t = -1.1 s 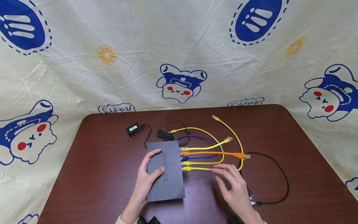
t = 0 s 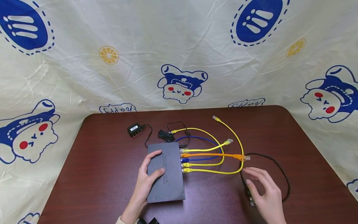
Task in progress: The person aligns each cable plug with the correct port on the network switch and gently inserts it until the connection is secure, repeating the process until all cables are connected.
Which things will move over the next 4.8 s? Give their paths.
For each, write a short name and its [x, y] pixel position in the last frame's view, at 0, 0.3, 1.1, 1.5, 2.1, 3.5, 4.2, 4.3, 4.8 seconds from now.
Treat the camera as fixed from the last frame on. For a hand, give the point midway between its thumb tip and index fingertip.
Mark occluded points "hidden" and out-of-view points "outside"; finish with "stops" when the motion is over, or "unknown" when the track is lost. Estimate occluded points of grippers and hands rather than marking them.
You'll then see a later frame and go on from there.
black ethernet cable: [281, 169] [281, 169] [281, 169] [281, 169] [281, 169] [280, 168] [273, 168] [272, 167] [262, 166]
right hand: [250, 174] [255, 175] [255, 188] [251, 194] [253, 197] [263, 189] [247, 184] [246, 185] [236, 179]

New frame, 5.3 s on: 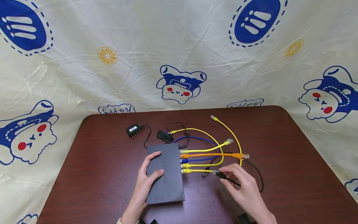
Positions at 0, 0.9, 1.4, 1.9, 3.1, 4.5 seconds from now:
black ethernet cable: [249, 163] [235, 158] [227, 155] [224, 154] stops
right hand: [226, 175] [208, 177] [199, 178] [196, 178] stops

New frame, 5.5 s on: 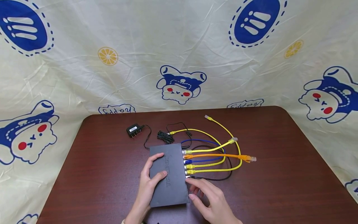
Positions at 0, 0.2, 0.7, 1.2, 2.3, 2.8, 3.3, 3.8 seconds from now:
gray network switch: [168, 175] [169, 175] [172, 176] [175, 177] [195, 194] [199, 194] [193, 189] [189, 184]
left hand: [172, 161] [172, 161] [175, 163] [176, 164] [186, 174] [192, 174] [188, 168] [185, 163]
right hand: [194, 186] [192, 188] [192, 187] [196, 188] [218, 197] [222, 197] [214, 192] [210, 189]

